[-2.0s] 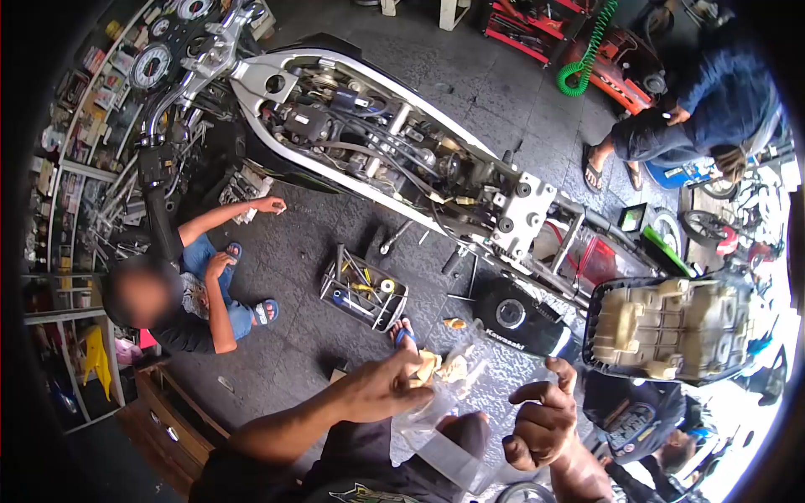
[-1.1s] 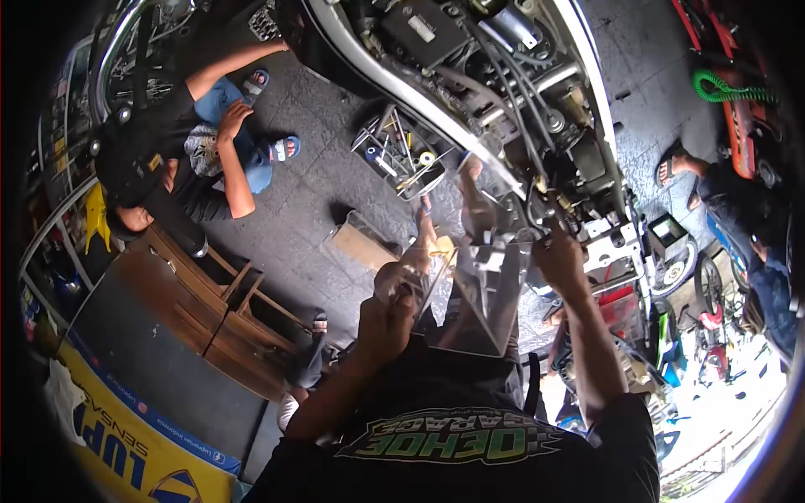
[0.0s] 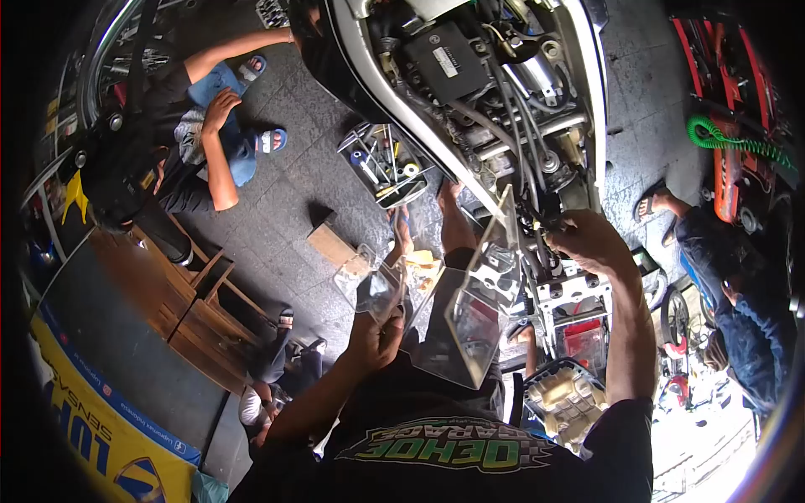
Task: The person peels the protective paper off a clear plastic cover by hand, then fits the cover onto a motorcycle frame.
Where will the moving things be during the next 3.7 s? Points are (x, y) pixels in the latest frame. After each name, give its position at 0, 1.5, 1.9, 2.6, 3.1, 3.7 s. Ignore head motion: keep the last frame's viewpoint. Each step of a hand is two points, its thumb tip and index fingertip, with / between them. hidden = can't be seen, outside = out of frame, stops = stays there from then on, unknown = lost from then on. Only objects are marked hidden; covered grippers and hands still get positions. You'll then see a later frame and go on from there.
clear plastic cover: (447, 302) (552, 288) (545, 265) (574, 256) stops
thick grey-brown rubber hose: (519, 163) (511, 147) (518, 158) stops
left hand: (397, 319)/(403, 304) (514, 301)/(498, 295) (521, 297)/(501, 289) (547, 291)/(520, 254) (550, 290)/(529, 252) (554, 294)/(531, 248)
right hand: (552, 236)/(554, 239) (535, 168)/(536, 166) (590, 287)/(618, 234) (622, 245)/(625, 243) (629, 244)/(626, 243) (628, 243)/(627, 230)

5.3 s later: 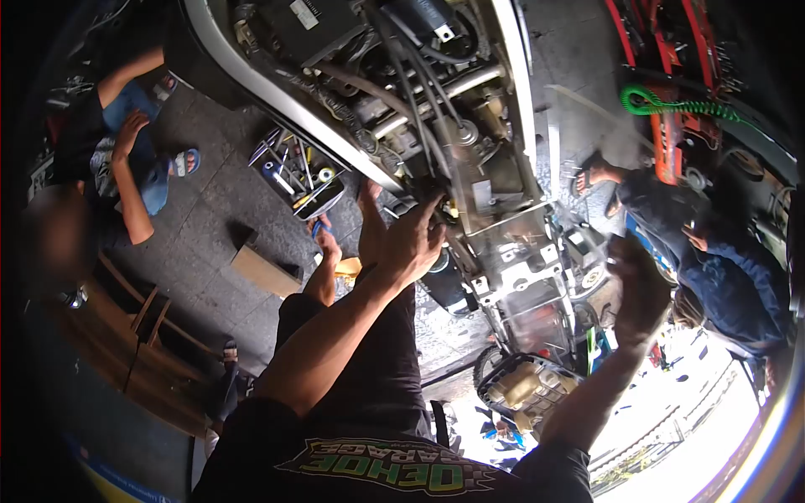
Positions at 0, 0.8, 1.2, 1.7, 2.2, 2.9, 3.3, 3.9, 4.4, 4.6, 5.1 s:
clear plastic cover: (535, 220) (620, 250) (592, 226) (600, 227) (592, 225) (585, 214) (574, 215) (572, 212) (581, 214) (589, 218) (584, 222)
thick grey-brown rubber hose: (425, 132) (438, 143) (432, 145) (437, 151) (410, 137) (415, 123) (420, 122) (435, 123) stops
thin black rubber hose: (409, 94) (409, 94) (417, 111) (420, 118) (395, 101) (409, 94) (408, 97) (409, 94) (413, 95) (412, 96) (417, 102)
left hand: (394, 206)/(422, 192) (462, 233)/(466, 187) (453, 246)/(449, 230) (457, 227)/(454, 217) (460, 232)/(453, 231) (447, 189)/(450, 187) (414, 185)/(442, 181) (449, 195)/(438, 171) (470, 193)/(469, 189) (468, 183)/(467, 186) (475, 168)/(479, 174)
right hand: (628, 261)/(622, 247) (649, 315)/(668, 274) (662, 274)/(648, 243) (665, 279)/(654, 248) (650, 272)/(645, 247) (646, 258)/(643, 233) (637, 252)/(637, 226) (632, 253)/(630, 232) (642, 256)/(638, 235) (649, 263)/(649, 237) (647, 265)/(644, 242)

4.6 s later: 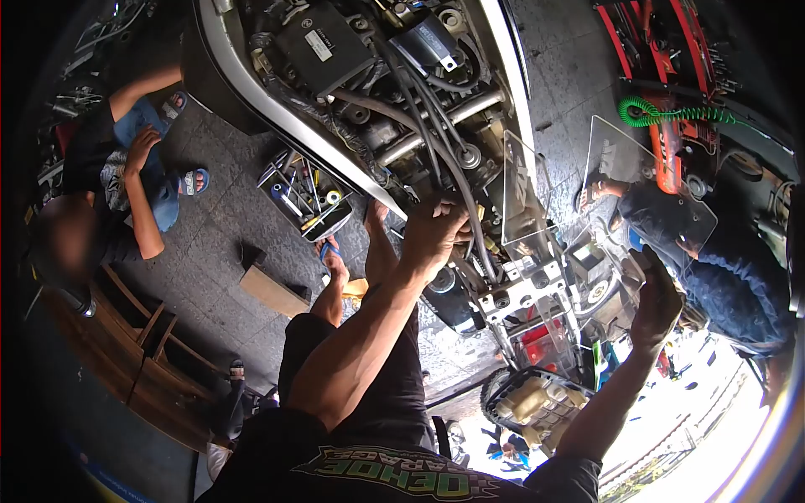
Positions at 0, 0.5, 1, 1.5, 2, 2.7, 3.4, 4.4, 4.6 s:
clear plastic cover: (589, 233) (584, 237) (585, 239) (588, 223) (621, 233) (615, 318) (619, 367) (611, 307) (593, 292)
thick grey-brown rubber hose: (443, 151) (443, 151) (443, 151) (443, 151) (448, 184) (463, 225) (424, 199) (395, 217) (390, 225)
thin black rubber hose: (419, 123) (423, 128) (426, 130) (424, 117) (413, 135) (415, 158) hidden (365, 108) (363, 118)
left hand: (473, 204)/(472, 208) (479, 190)/(483, 196) (480, 191)/(489, 199) (482, 199)/(479, 207) (472, 213)/(467, 220) (463, 249)/(460, 248) (435, 212)/(428, 217) (406, 212)/(407, 208) (395, 222)/(396, 226)
right hand: (648, 272)/(647, 247) (646, 275)/(643, 252) (645, 276)/(645, 250) (651, 277)/(648, 253) (670, 286)/(668, 264) (640, 375)/(643, 358) (630, 397)/(633, 386) (641, 355)/(641, 332) (639, 332)/(638, 313)

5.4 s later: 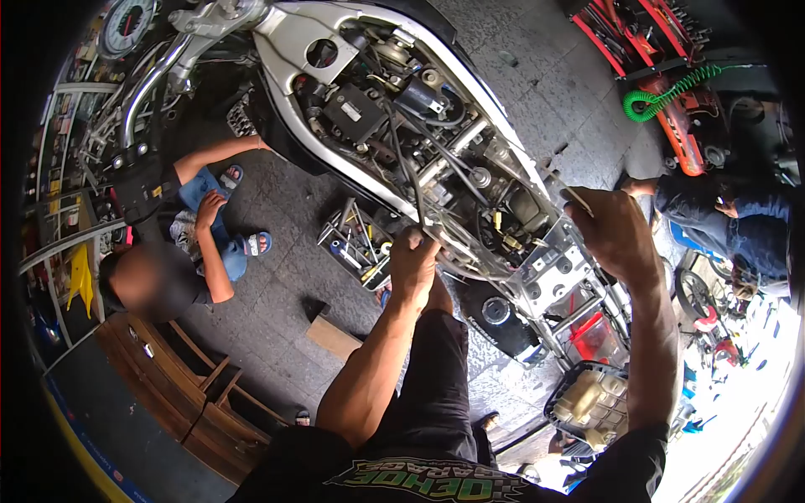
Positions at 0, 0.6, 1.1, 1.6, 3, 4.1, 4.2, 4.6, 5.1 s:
clear plastic cover: (522, 239) (539, 224) (558, 230) (555, 231) (509, 208) stops
left hand: (441, 233)/(437, 234) (436, 227)/(425, 226) (453, 226)/(428, 222) (449, 223)/(435, 217) (437, 231)/(436, 230) (443, 229)/(440, 227) (443, 227)/(441, 226) (461, 241)/(456, 240) (498, 272)/(490, 260)
right hand: (573, 205)/(577, 207) (591, 179)/(592, 183) (623, 202)/(626, 209) (617, 205)/(623, 214) (570, 188)/(565, 180) (550, 179)/(553, 181) (550, 178)/(552, 181) (549, 173)/(549, 173) (552, 173)/(550, 171)

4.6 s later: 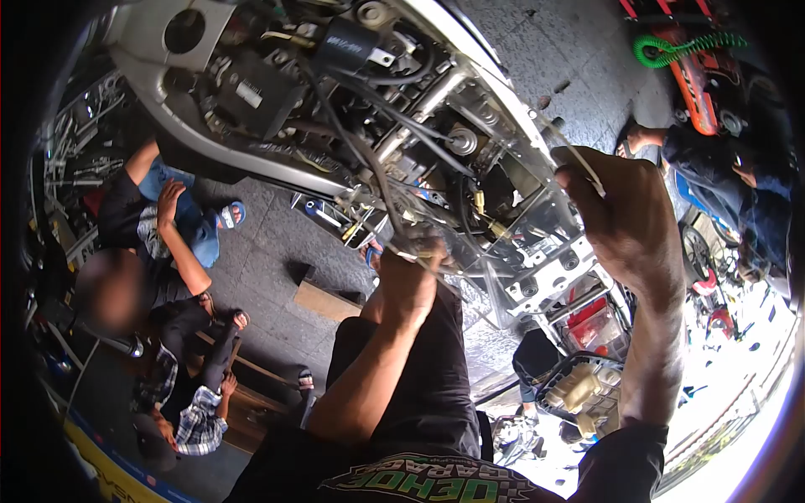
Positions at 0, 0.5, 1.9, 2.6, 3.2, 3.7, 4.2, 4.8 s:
clear plastic cover: (491, 220) (496, 221) (525, 225) (517, 221) (532, 231) (516, 222) (501, 215) (489, 206)
thick grey-brown rubber hose: (386, 201) (394, 209) (414, 199) (407, 195) (402, 192) (392, 195) (387, 191) (386, 185)
thin black rubber hose: (346, 141) (349, 139) (359, 131) (357, 135) (349, 141) (339, 132) (344, 132) (337, 128)
left hand: (436, 238)/(431, 231) (486, 267)/(476, 247) (481, 255)/(471, 233) (464, 242)/(433, 213) (452, 221)/(455, 198) (451, 242)/(447, 231) (436, 241)/(427, 232) (408, 229)/(411, 229)
right hand: (567, 171)/(566, 164) (572, 172)/(568, 162) (608, 155)/(600, 143) (597, 157)/(592, 152) (604, 184)/(610, 193) (592, 176)/(591, 169) (580, 170)/(581, 160) (568, 158)/(575, 164)

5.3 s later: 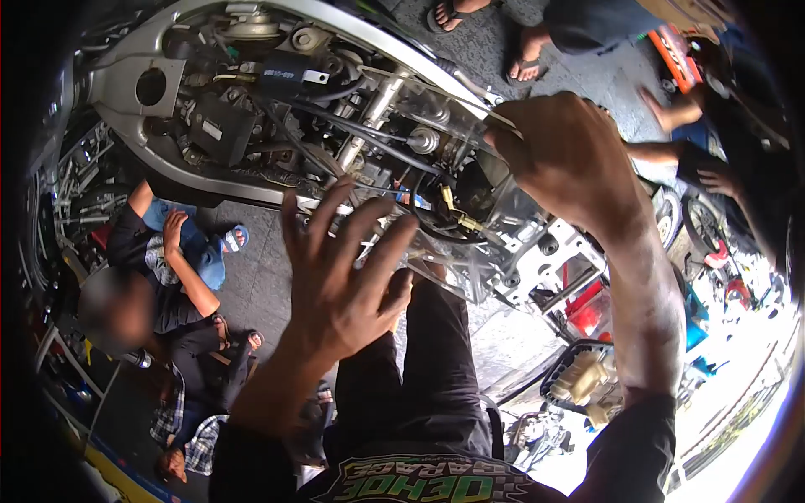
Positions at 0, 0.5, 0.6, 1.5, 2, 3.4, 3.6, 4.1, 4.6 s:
clear plastic cover: (434, 195) (473, 200) (474, 197) (433, 200) (449, 182) (447, 196) (436, 206) (444, 201) (452, 195)
left hand: (400, 273)/(409, 227) (424, 252)/(441, 231) (430, 257)/(447, 230) (244, 436)/(217, 361) (325, 201)/(310, 190) (324, 209)/(348, 200) (350, 195)/(364, 180) (356, 184)/(377, 173) (362, 181)/(390, 175)
right hand: (502, 129)/(517, 140) (557, 229)/(534, 232) (527, 254)/(515, 232) (544, 189)/(521, 172) (522, 228)/(546, 155) (547, 164)/(540, 161) (554, 166)/(543, 163) (555, 164)/(539, 157) (568, 178)/(559, 158)

